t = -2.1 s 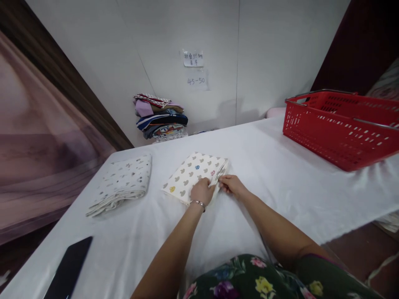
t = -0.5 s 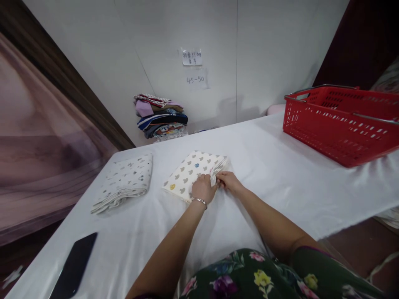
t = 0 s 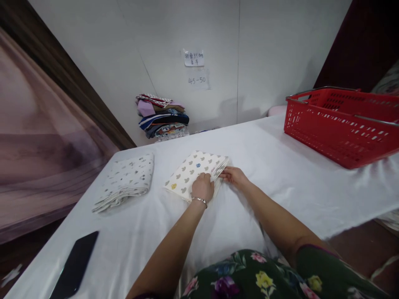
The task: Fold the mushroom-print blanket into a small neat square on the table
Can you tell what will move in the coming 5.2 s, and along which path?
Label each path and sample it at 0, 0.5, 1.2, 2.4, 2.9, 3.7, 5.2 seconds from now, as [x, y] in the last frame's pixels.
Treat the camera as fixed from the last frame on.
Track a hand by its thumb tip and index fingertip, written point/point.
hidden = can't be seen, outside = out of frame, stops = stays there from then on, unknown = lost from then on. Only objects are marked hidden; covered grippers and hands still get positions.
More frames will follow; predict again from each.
left hand: [211, 182]/[210, 179] [210, 180]/[209, 177] [212, 184]/[214, 184] [207, 185]/[210, 181] [212, 190]/[214, 189] [212, 193]/[215, 188] [190, 186]/[184, 176]
right hand: [222, 171]/[220, 169] [223, 161]/[223, 161] [224, 168]/[222, 168] [224, 163]/[229, 155] [224, 165]/[228, 155] [211, 170]/[214, 161] [200, 182]/[201, 172]

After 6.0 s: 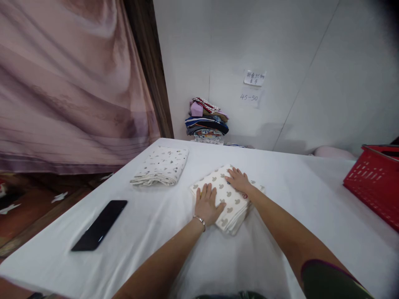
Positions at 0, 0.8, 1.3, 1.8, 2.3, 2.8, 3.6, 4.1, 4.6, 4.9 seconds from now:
cream mushroom-print blanket: [228, 194] [230, 193] [226, 190] [226, 189] [227, 188] [226, 190] [226, 195] [229, 196] [219, 206] [219, 211]
left hand: [224, 204]/[216, 189] [216, 192]/[209, 181] [237, 231]/[239, 213] [239, 216]/[239, 212] [238, 217]/[240, 219] [238, 218]/[240, 222] [200, 187]/[197, 183] [202, 187]/[197, 183] [196, 209]/[189, 201] [189, 217]/[185, 211]
right hand: [226, 177]/[228, 170] [253, 175]/[255, 172] [258, 185]/[257, 181] [258, 198]/[251, 194] [258, 197]/[252, 196] [239, 192]/[237, 181] [243, 196]/[243, 187] [250, 203]/[260, 200] [243, 209]/[255, 195] [241, 211]/[254, 199]

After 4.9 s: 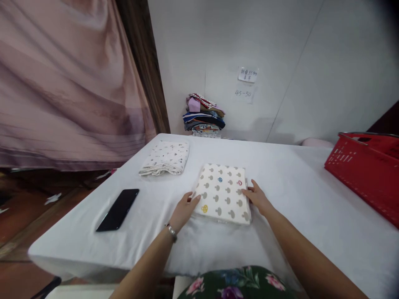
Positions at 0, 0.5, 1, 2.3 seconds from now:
left hand: [199, 196]/[193, 194] [204, 189]/[199, 188] [206, 192]/[201, 189] [200, 218]/[205, 201]
right hand: [242, 190]/[252, 181] [241, 188]/[252, 183] [244, 188]/[254, 180] [247, 222]/[238, 211]

